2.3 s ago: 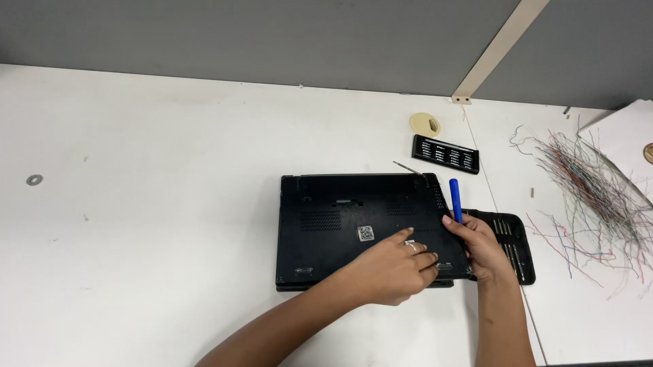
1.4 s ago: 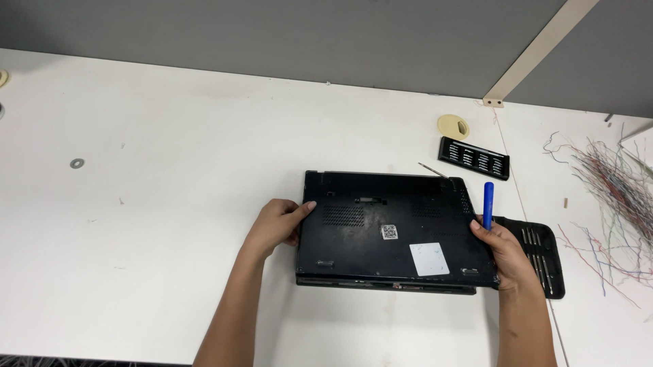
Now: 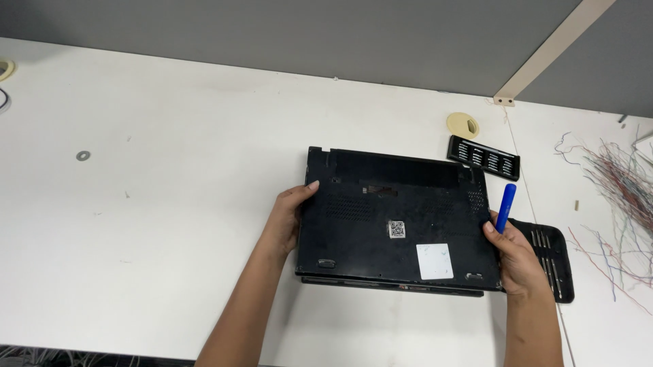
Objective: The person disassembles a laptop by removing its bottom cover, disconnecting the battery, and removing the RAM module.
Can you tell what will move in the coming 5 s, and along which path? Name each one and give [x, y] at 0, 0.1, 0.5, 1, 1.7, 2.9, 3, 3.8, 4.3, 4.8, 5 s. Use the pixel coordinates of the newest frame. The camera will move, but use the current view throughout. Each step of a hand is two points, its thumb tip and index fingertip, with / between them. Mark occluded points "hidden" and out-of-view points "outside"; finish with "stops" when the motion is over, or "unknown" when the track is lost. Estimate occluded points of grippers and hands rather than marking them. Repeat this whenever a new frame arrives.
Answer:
black laptop bottom cover: [398, 219] [398, 221] [399, 220] [397, 221] [401, 221] [399, 229] [398, 229] [398, 232] [399, 230] [392, 219] [377, 203]
blue-handled screwdriver: [502, 219] [502, 220] [505, 220] [504, 217] [516, 217] [512, 216] [511, 216] [518, 220] [519, 219] [511, 219] [500, 224]
left hand: [315, 182]/[322, 197] [315, 183]/[329, 193] [325, 190]/[328, 192] [328, 196]/[330, 191] [309, 204]/[338, 202] [302, 223]/[335, 210] [301, 225]/[327, 216] [303, 230]/[335, 213] [311, 222]/[338, 203] [316, 191]/[326, 191] [297, 186]/[305, 186]
right hand: [487, 224]/[483, 213] [488, 225]/[483, 214] [489, 225]/[483, 211] [490, 225]/[484, 207] [493, 220]/[484, 207] [496, 222]/[481, 213] [496, 222]/[480, 216] [502, 214]/[483, 215] [506, 214]/[481, 219] [507, 214]/[481, 213] [493, 222]/[480, 240]

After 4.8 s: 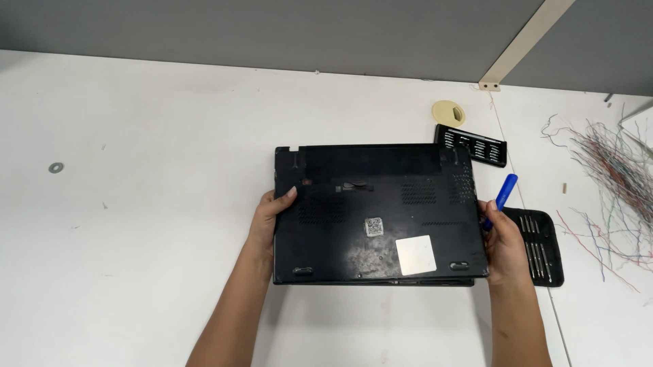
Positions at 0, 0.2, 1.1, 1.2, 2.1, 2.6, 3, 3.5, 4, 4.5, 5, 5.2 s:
black laptop bottom cover: [377, 213] [362, 196] [356, 185] [359, 183] [379, 168] [370, 151] [359, 145] [307, 158] [216, 152] [222, 153] [223, 157] [223, 160]
blue-handled screwdriver: [497, 206] [487, 211] [493, 206] [490, 211] [411, 250] [393, 251] [383, 261] [435, 237] [485, 237] [493, 237] stops
left hand: [296, 188]/[308, 187] [277, 185]/[286, 183] [269, 179]/[281, 174] [269, 179]/[281, 174] [289, 184]/[300, 182] [288, 184]/[298, 179] [282, 182]/[292, 173] [214, 173]/[230, 163] [175, 191]/[177, 177] [182, 187]/[182, 177] [172, 193]/[174, 179] [169, 194]/[174, 180]
right hand: [492, 201]/[467, 202] [480, 209]/[468, 228] [485, 215]/[473, 208] [506, 204]/[478, 205] [410, 238]/[401, 251] [384, 247]/[363, 239] [377, 260]/[347, 245] [424, 233]/[402, 220] [484, 220]/[469, 242] [490, 225]/[475, 245] [511, 220]/[482, 228] [478, 218]/[474, 208]

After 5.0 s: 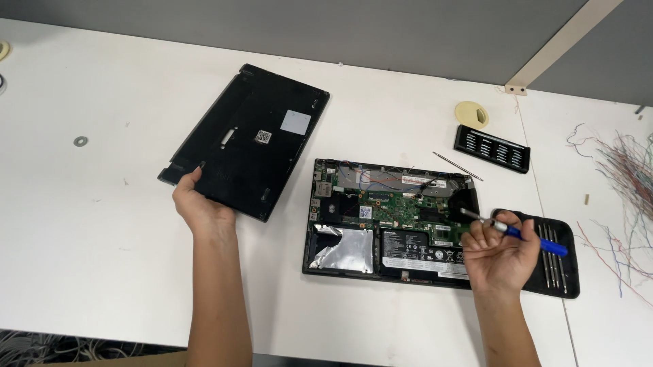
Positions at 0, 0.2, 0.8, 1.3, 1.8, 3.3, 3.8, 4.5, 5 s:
blue-handled screwdriver: [520, 236] [517, 234] [514, 229] [518, 230] [548, 244] [504, 235] [498, 240] [487, 242] [490, 234]
left hand: [199, 171]/[201, 158] [197, 171]/[201, 159] [192, 170]/[200, 162] [197, 173]/[203, 164] [293, 174]/[258, 142] [365, 289]/[375, 233] [359, 241]/[360, 236] [358, 236]/[360, 235] [356, 232]/[359, 232]
right hand: [531, 222]/[502, 228] [498, 218]/[495, 208] [503, 213]/[491, 210] [509, 214]/[496, 209] [536, 209]/[527, 214] [473, 225]/[479, 222] [505, 242]/[486, 221] [498, 235]/[480, 222] [483, 248]/[500, 241]

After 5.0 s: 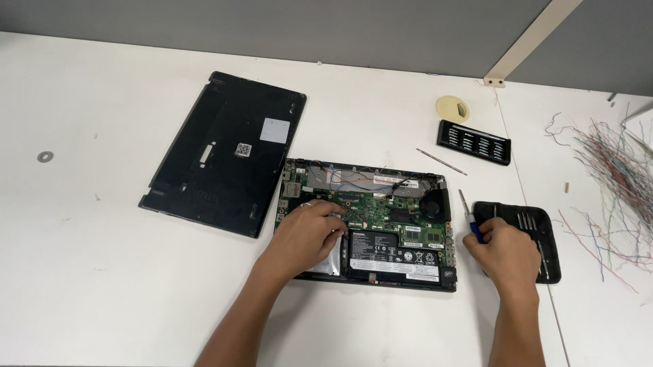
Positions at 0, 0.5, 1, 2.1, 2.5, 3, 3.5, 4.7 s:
blue-handled screwdriver: [474, 226] [519, 206] [526, 211] [467, 210] [383, 191] [376, 196] [372, 208] [377, 208]
left hand: [338, 232]/[341, 232] [338, 230]/[341, 230] [339, 231]/[342, 230] [335, 222]/[345, 222] [333, 207]/[348, 196] [340, 199]/[351, 193] [344, 198]/[357, 191] [381, 215]/[376, 197]
right hand: [468, 240]/[484, 233] [517, 213]/[519, 218] [540, 206]/[534, 208] [441, 216]/[446, 200] [366, 216]/[365, 205] [362, 216]/[362, 205] [356, 223]/[357, 216] [359, 219]/[359, 205]

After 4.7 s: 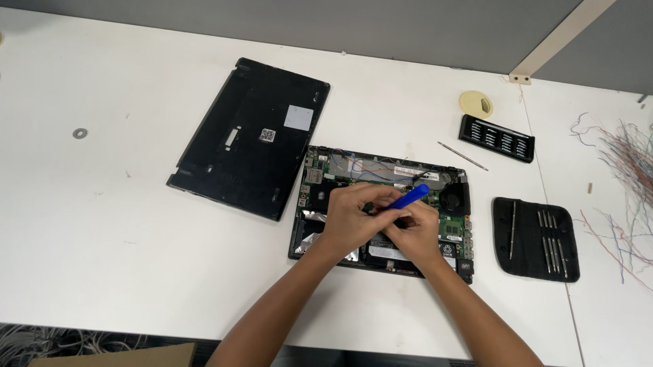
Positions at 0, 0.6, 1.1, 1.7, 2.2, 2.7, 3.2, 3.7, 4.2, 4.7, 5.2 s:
blue-handled screwdriver: [399, 204] [394, 198] [393, 195] [389, 193] [390, 192] [391, 192] [392, 191] [392, 191] [391, 193] [389, 199] [393, 200]
left hand: [403, 211]/[399, 193] [393, 201]/[405, 186] [394, 201]/[400, 183] [394, 198]/[394, 182] [389, 194]/[403, 175] [396, 198]/[407, 178] [396, 198]/[405, 173] [395, 197]/[405, 171] [390, 197]/[401, 182] [388, 206]/[400, 187] [395, 205]/[408, 185]
right hand: [379, 215]/[380, 202] [380, 221]/[379, 216] [382, 214]/[379, 198] [379, 217]/[377, 209] [381, 215]/[379, 200] [379, 213]/[380, 194] [383, 211]/[383, 196] [382, 210]/[382, 194] [382, 212]/[379, 198] [381, 217]/[378, 206] [380, 216]/[382, 210]

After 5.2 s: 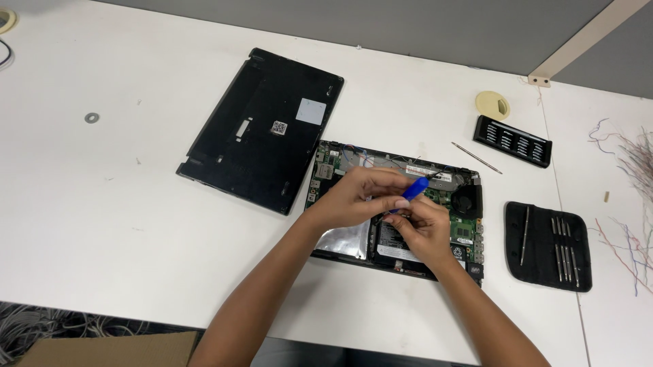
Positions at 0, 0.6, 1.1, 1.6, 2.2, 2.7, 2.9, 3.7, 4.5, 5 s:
left hand: [406, 205]/[421, 186] [405, 207]/[415, 189] [403, 202]/[418, 187] [403, 208]/[418, 189] [399, 203]/[412, 183] [405, 207]/[418, 178] [396, 198]/[417, 175] stops

